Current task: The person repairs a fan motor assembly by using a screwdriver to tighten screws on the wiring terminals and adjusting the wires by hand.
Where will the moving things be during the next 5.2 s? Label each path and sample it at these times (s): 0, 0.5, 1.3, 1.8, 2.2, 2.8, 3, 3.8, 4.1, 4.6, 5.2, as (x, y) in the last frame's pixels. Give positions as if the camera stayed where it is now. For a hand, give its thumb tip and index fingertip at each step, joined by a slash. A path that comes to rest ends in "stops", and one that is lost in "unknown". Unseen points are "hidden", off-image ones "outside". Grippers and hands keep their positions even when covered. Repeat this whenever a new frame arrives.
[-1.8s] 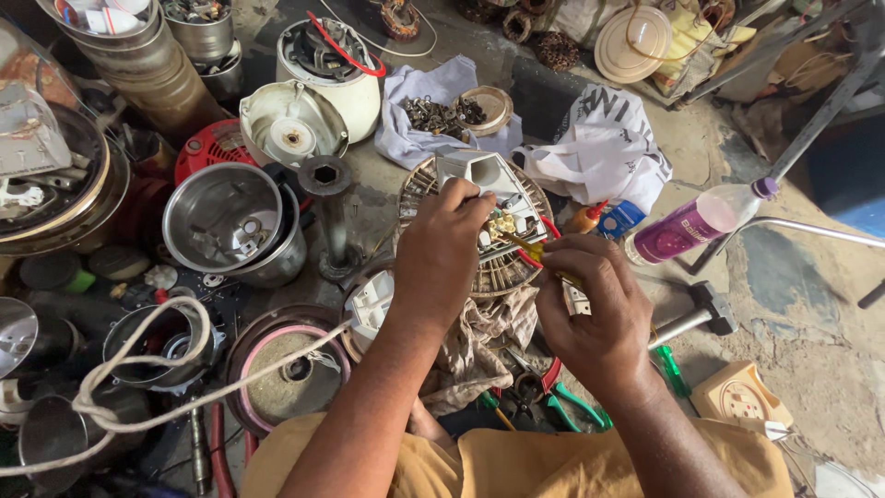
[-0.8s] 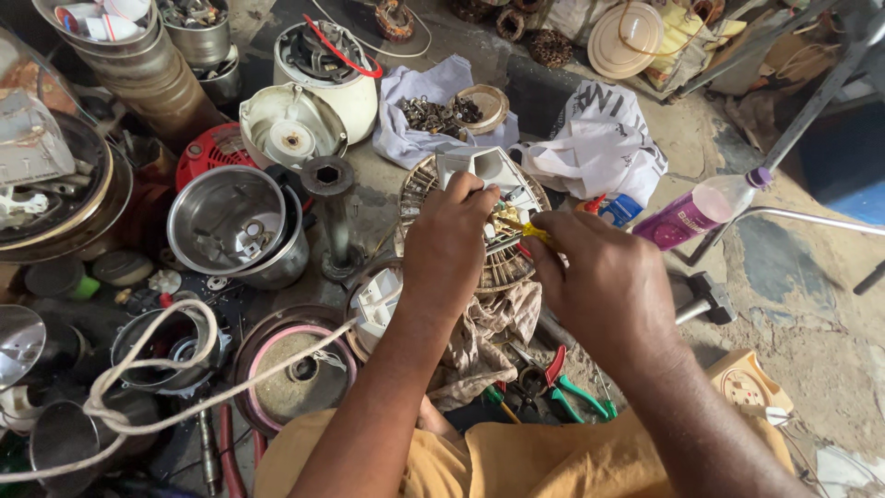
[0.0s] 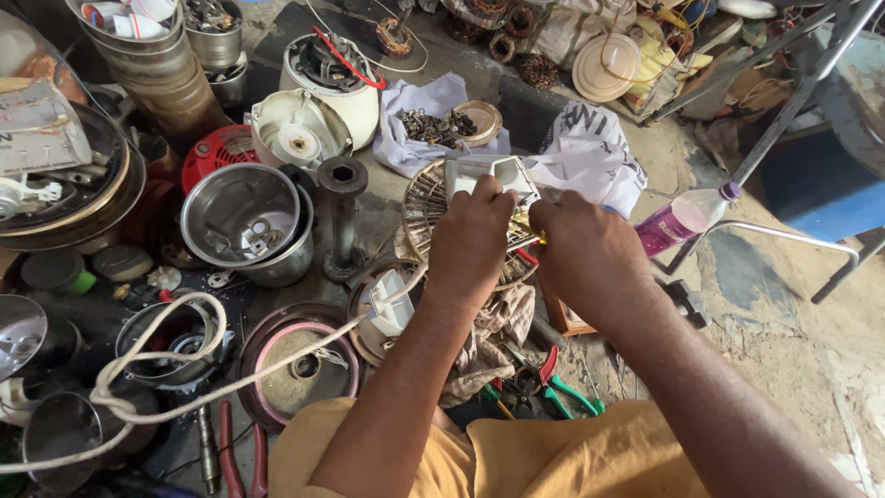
white appliance housing with wiring terminals: (498, 205) (498, 204) (492, 203) (496, 198) (492, 203) (511, 206) (508, 206) (502, 202) (503, 201) (511, 203) (519, 206)
small yellow screwdriver: (536, 235) (533, 236) (528, 226) (528, 228) (528, 231) (561, 235) (540, 225) hidden hidden (551, 244) (551, 226)
right hand: (535, 240)/(540, 230) (532, 241)/(543, 231) (541, 238)/(546, 235) (553, 249)/(548, 239) (550, 246)/(543, 240) (545, 237)/(552, 205) (535, 227)/(534, 202) (529, 238)/(520, 215) (531, 243)/(523, 207) (528, 232)/(539, 210) (525, 230)/(537, 208)

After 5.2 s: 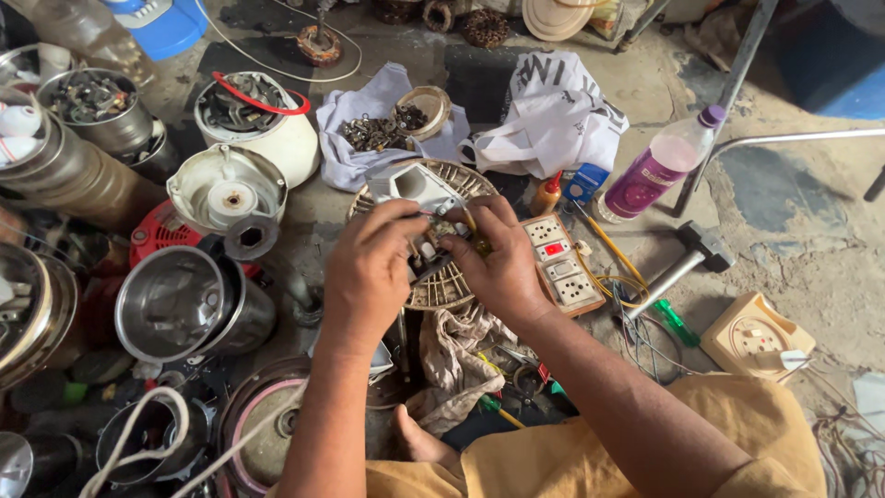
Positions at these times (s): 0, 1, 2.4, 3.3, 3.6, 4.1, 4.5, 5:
small yellow screwdriver: (474, 230) (471, 220) (472, 217) (470, 219) (467, 219) (475, 215) (477, 217) (472, 205)
left hand: (405, 236)/(422, 219) (417, 209)/(425, 200) (428, 212)/(434, 199) (415, 213)/(418, 205) (417, 213)/(418, 206) (421, 217)/(431, 211) (434, 220)/(426, 208) (433, 217)/(424, 205)
right hand: (447, 241)/(453, 214) (437, 223)/(463, 214) (436, 225)/(463, 190) (461, 225)/(466, 206) (456, 228)/(467, 212) (455, 223)/(464, 208) stops

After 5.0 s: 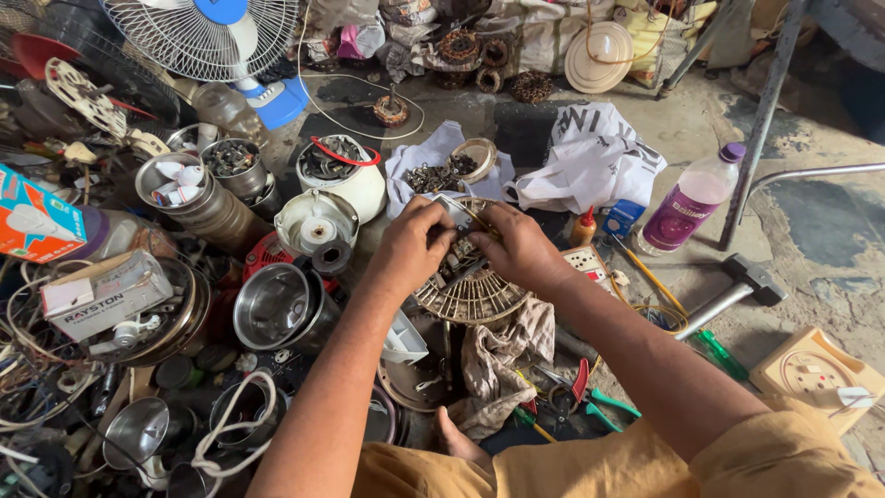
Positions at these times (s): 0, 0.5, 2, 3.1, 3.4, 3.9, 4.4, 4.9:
white appliance housing with wiring terminals: (454, 235) (450, 238) (443, 241) (430, 242) (425, 249) (426, 252) (440, 245) (439, 243)
small yellow screwdriver: (484, 225) (483, 230) (462, 234) (446, 236) (448, 228) (445, 239) (471, 220) (473, 215)
white plastic cover: (402, 339) (402, 339) (402, 339) (402, 339) (402, 339) (402, 339) (402, 339) (383, 323)
knotted white power cord: (207, 466) (207, 466) (207, 466) (207, 466) (207, 466) (207, 466) (207, 466) (172, 458)
left hand: (452, 236)/(444, 226) (449, 237)/(441, 228) (442, 244)/(432, 230) (426, 246)/(416, 218) (408, 253)/(399, 223) (397, 242)/(401, 225) (423, 222)/(423, 214) (433, 202)/(428, 192)
right hand: (474, 241)/(476, 224) (470, 245)/(473, 231) (455, 242)/(451, 223) (445, 248)/(435, 229) (440, 244)/(440, 228) (446, 251)/(446, 236) (457, 242)/(456, 229) (455, 242)/(460, 230)

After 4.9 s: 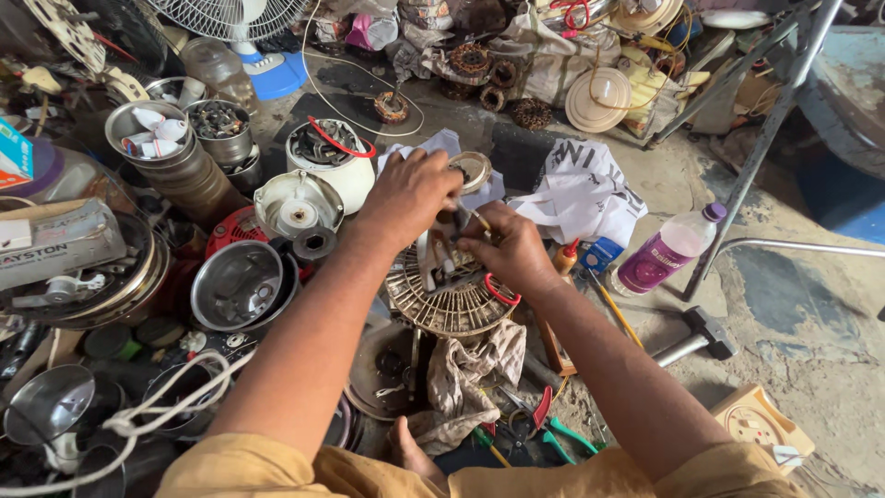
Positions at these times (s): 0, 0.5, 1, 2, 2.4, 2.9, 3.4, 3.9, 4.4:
small yellow screwdriver: (485, 225) (493, 223) (517, 227) (602, 380) (603, 379) (612, 376) (609, 376) (597, 378) (601, 375)
white plastic cover: (369, 320) (355, 296) (352, 298) (342, 289) stops
knotted white power cord: (122, 423) (135, 421) (134, 425) (288, 341) stops
left hand: (449, 205)/(447, 195) (451, 246)/(451, 226) (451, 251)/(448, 237) (427, 247)/(427, 236) (431, 243)/(430, 235) stops
right hand: (463, 248)/(471, 237) (466, 243)/(474, 231) (487, 231)/(486, 227) (613, 392)/(607, 382) (610, 394)/(605, 381) (621, 393)/(618, 388) (619, 391)/(616, 385) (604, 395)/(598, 387) (605, 394)/(605, 381)

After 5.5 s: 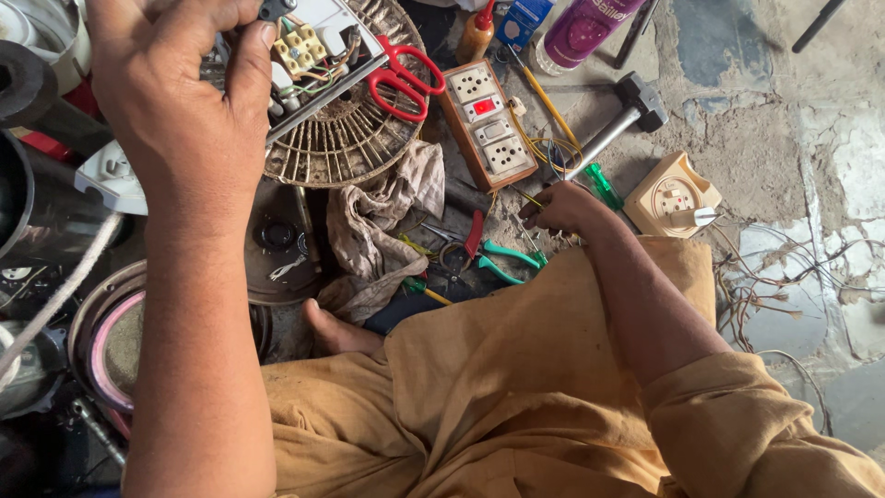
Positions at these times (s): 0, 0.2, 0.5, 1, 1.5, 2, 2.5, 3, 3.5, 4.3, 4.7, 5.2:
white appliance housing with wiring terminals: (300, 55) (299, 55) (301, 56) (301, 55) (307, 57) (298, 46) (307, 38) (311, 32) (298, 42) (290, 43) (301, 43) (301, 40)
small yellow screwdriver: (535, 202) (532, 204) (532, 209) (536, 209) (550, 201) (570, 190) (575, 177) (443, 10) (369, 22) (355, 42) (383, 16) (398, 43)
white plastic cover: (112, 176) (111, 177) (111, 180) (113, 180) (116, 179) (104, 183) (106, 181) (115, 181) (120, 190) (111, 188) stops
knotted white power cord: (72, 284) (71, 284) (70, 288) (70, 288) (72, 287) (18, 325) outside outside outside outside outside outside
left hand: (260, 51)/(251, 41) (259, 48)/(250, 37) (264, 50)/(251, 39) (265, 47)/(253, 37) (271, 50)/(256, 41) (275, 41)/(257, 30) (298, 40)/(279, 13) (310, 54)/(288, 16) (311, 48)/(281, 19) (299, 50)/(270, 12) (305, 47)/(280, 23) (307, 47)/(283, 26)
right hand: (532, 227)/(523, 216) (532, 229)/(524, 218) (530, 229)/(529, 219) (544, 229)/(540, 218) (539, 232)/(547, 221) (553, 199)/(545, 190) (555, 178)/(547, 175) (395, 43)/(398, 30) (330, 36)/(332, 12) (329, 49)/(327, 17) (427, 46)/outside (390, 72)/(368, 23)

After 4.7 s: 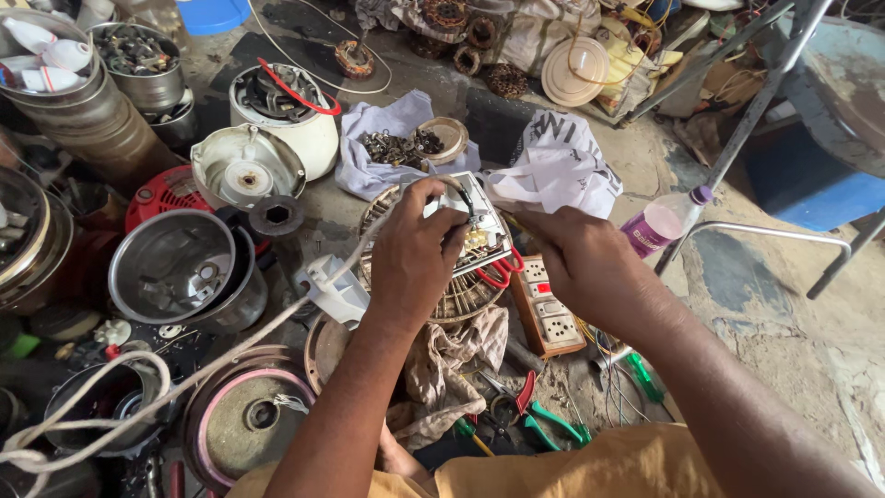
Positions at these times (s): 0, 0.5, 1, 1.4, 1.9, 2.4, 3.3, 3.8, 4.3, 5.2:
white appliance housing with wiring terminals: (465, 228) (465, 227) (464, 228) (461, 230) (461, 230) (458, 228) (463, 230) (462, 221) (393, 211) (401, 217)
small yellow screwdriver: (520, 225) (531, 240) (516, 232) (495, 224) (508, 226) (506, 227) (505, 222) (504, 219) (491, 282) (461, 198)
red-handled scissors: (498, 267) (498, 267) (498, 267) (498, 267) (498, 267) (498, 267) (498, 267) (498, 267) (483, 240) (488, 275)
white plastic cover: (335, 289) (335, 288) (336, 290) (336, 291) (336, 294) (338, 294) (340, 292) (338, 292) (340, 312) (340, 312)
knotted white power cord: (28, 458) (29, 456) (27, 459) (13, 463) (8, 470) (12, 466) (29, 467) (66, 456) (32, 476) (32, 467)
left hand: (465, 231)/(457, 218) (466, 230)/(459, 219) (466, 232)/(460, 220) (467, 231)/(461, 220) (469, 228)/(457, 219) (470, 226)/(458, 217) (468, 228)/(459, 219) (445, 223)/(438, 210) (370, 204)/(362, 192) (373, 211)/(380, 198)
right hand: (543, 243)/(521, 212) (524, 254)/(516, 229) (520, 245)/(520, 237) (507, 234)/(514, 220) (503, 248)/(506, 220) (507, 240)/(503, 221) (519, 236)/(521, 223) (518, 231)/(530, 225) (494, 276)/(488, 267) (445, 219)/(445, 211)

